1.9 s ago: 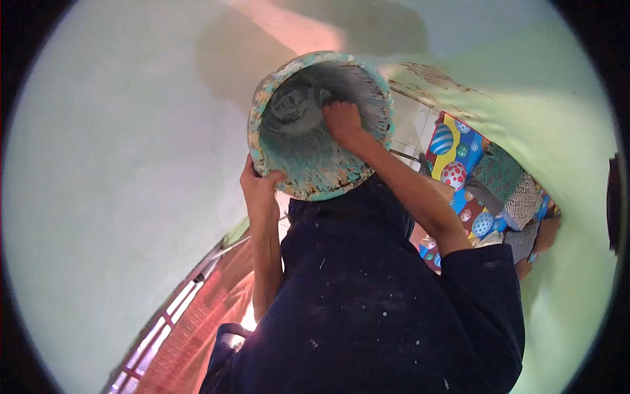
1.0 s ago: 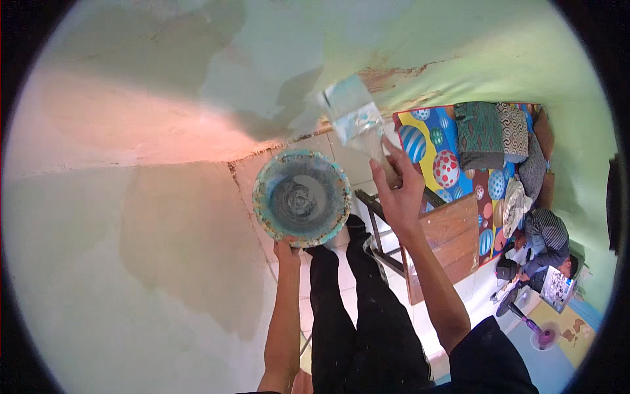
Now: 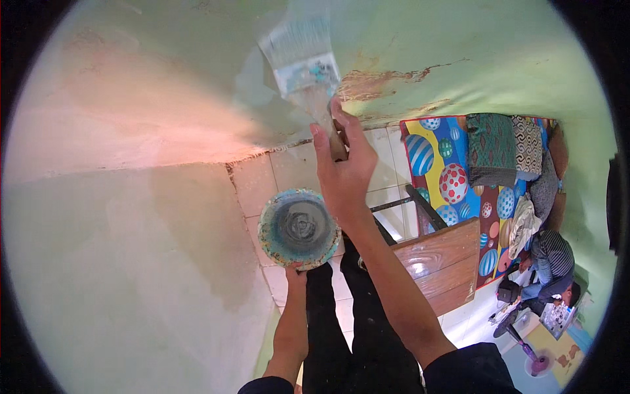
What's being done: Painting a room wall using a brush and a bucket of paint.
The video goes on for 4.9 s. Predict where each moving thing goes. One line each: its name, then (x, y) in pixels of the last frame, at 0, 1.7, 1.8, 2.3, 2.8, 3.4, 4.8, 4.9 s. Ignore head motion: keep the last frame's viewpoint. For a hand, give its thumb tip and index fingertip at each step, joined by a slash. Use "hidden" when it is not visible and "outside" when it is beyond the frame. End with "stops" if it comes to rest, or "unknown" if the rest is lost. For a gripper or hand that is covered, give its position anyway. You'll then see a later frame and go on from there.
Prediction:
paint-splattered turquoise bucket: (299, 229) (299, 226) (295, 227) (301, 229) (294, 233) (303, 238) (300, 246) (300, 247)
wide paintbrush: (309, 81) (359, 139) (381, 117) (382, 130) (395, 11) (336, 94) (346, 135) (345, 128)
left hand: (304, 262)/(299, 258) (309, 264)/(301, 256) (308, 265)/(302, 257) (306, 265)/(301, 260) (302, 268)/(297, 263) (312, 275)/(308, 271) (305, 282)/(301, 279) (303, 282)/(299, 278)
right hand: (323, 136)/(339, 111) (372, 170)/(378, 164) (388, 171)/(388, 163) (391, 147)/(383, 154) (418, 78)/(415, 102) (355, 141)/(351, 161) (349, 153)/(351, 167) (347, 147)/(349, 163)

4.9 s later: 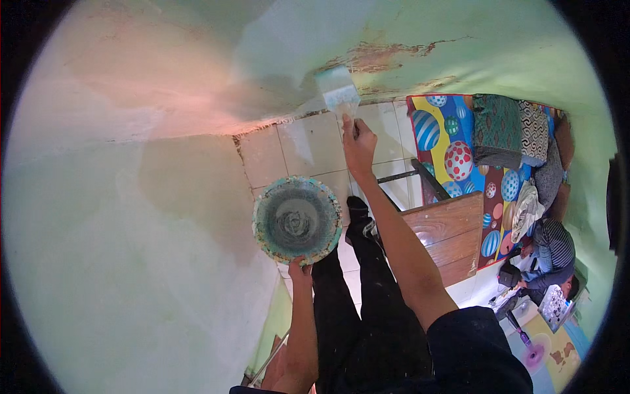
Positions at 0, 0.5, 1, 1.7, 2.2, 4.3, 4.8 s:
paint-splattered turquoise bucket: (297, 221) (299, 218) (299, 220) (295, 223) (303, 219) (306, 202) (294, 198)
wide paintbrush: (342, 98) (339, 101) (332, 82) (317, 93) (301, 75) (354, 87) (298, 200)
left hand: (302, 256)/(297, 253) (304, 255)/(297, 250) (302, 255)/(297, 251) (298, 257)/(294, 255) (306, 254)/(301, 251) (301, 243)/(295, 237) (287, 243)/(279, 237)
right hand: (344, 119)/(346, 134) (344, 117)/(348, 132) (336, 106)/(337, 127) (325, 122)/(328, 141) (310, 102)/(316, 122) (362, 110)/(367, 130) (309, 202)/(311, 193)

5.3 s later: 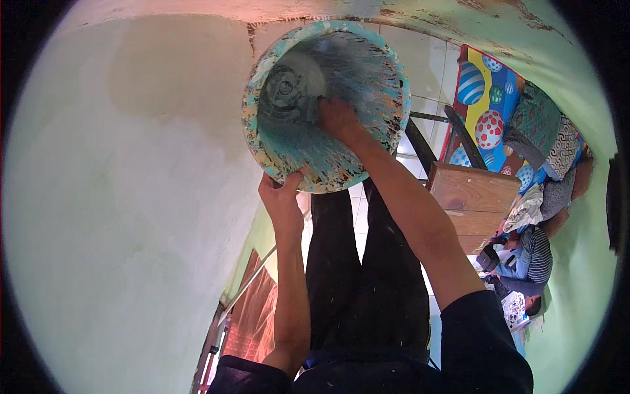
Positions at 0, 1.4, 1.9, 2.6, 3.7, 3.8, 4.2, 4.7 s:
paint-splattered turquoise bucket: (325, 106) (347, 122) (330, 105) (361, 92) (340, 99) (319, 95) (312, 108) (331, 112)
wide paintbrush: (312, 109) (334, 119) (372, 86) (376, 112) (491, 15) outside (482, 16) (489, 32)
left hand: (302, 171)/(291, 157) (315, 178)/(309, 166) (313, 150)/(302, 137) (336, 141)/(323, 125) (337, 143)/(334, 137) (333, 142)/(330, 137) (332, 145)/(329, 141) (317, 145)/(315, 140)
right hand: (326, 117)/(325, 106) (340, 129)/(345, 124) (391, 115)/(399, 107) (387, 128)/(394, 122) (480, 52)/(496, 47) (477, 35)/(491, 33) (472, 55)/(484, 52) (487, 70)/(499, 65)

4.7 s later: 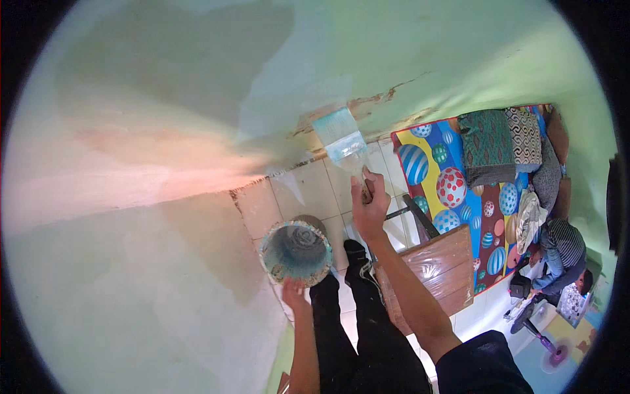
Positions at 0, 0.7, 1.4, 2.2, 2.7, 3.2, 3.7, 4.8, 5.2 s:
paint-splattered turquoise bucket: (296, 252) (296, 252) (296, 252) (296, 252) (296, 252) (296, 252) (296, 252) (284, 246) (279, 235)
wide paintbrush: (345, 148) (329, 122) (332, 144) (288, 142) (308, 156) (323, 159) (295, 137) (336, 142) (298, 200)
right hand: (357, 178)/(365, 166) (346, 170)/(356, 156) (340, 176)/(347, 168) (302, 180)/(313, 170) (316, 182)/(323, 176) (333, 176)/(340, 172) (309, 174)/(319, 166) (340, 171)/(347, 170) (316, 214)/(325, 209)

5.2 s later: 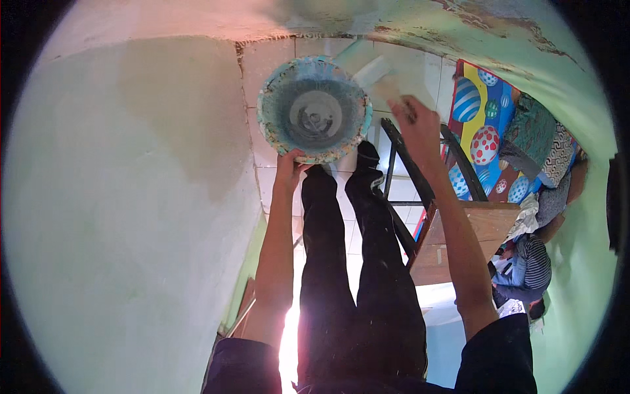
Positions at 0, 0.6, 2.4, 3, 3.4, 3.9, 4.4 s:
paint-splattered turquoise bucket: (315, 110) (323, 149) (354, 155) (342, 121) (314, 114) (320, 113) (319, 113)
wide paintbrush: (370, 73) (297, 121) (322, 111) (365, 113) (392, 66) (378, 47) (386, 48)
left hand: (300, 151)/(300, 143) (297, 187)/(288, 167) (302, 194)/(293, 170) (309, 163)/(305, 150) (310, 159)/(307, 149) (321, 167)/(314, 155) (321, 165)/(315, 154)
right hand: (393, 104)/(402, 103) (312, 136)/(309, 129) (325, 118)/(328, 112) (374, 138)/(381, 143) (394, 83)/(398, 93) (374, 52)/(380, 58) (382, 59)/(386, 67)

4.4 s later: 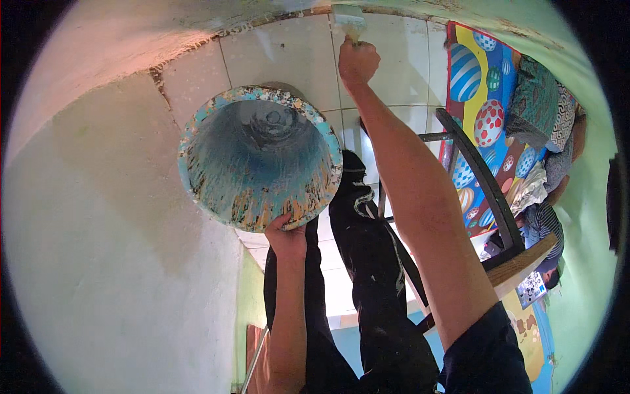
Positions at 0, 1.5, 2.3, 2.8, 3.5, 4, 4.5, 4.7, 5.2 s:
paint-splattered turquoise bucket: (261, 158) (255, 159) (256, 160) (258, 156) (260, 156) (263, 152) (259, 154) (265, 153) (260, 142)
wide paintbrush: (348, 22) (323, 15) (334, 15) (337, 12) (361, 5) (336, 18) (331, 0) (339, 25) (279, 151)
left hand: (289, 216)/(279, 196) (284, 216)/(274, 200) (284, 214)/(278, 198) (284, 212)/(282, 198) (282, 207)/(286, 197) (284, 204)/(286, 194) (285, 205)/(285, 193) (287, 205)/(286, 192) (264, 210)/(257, 196)
right hand: (346, 39)/(353, 50) (314, 36)/(318, 45) (333, 39)/(340, 46) (329, 41)/(335, 50) (352, 41)/(353, 58) (337, 39)/(346, 51) (333, 32)/(340, 43) (341, 46)/(348, 58) (322, 190)/(335, 194)

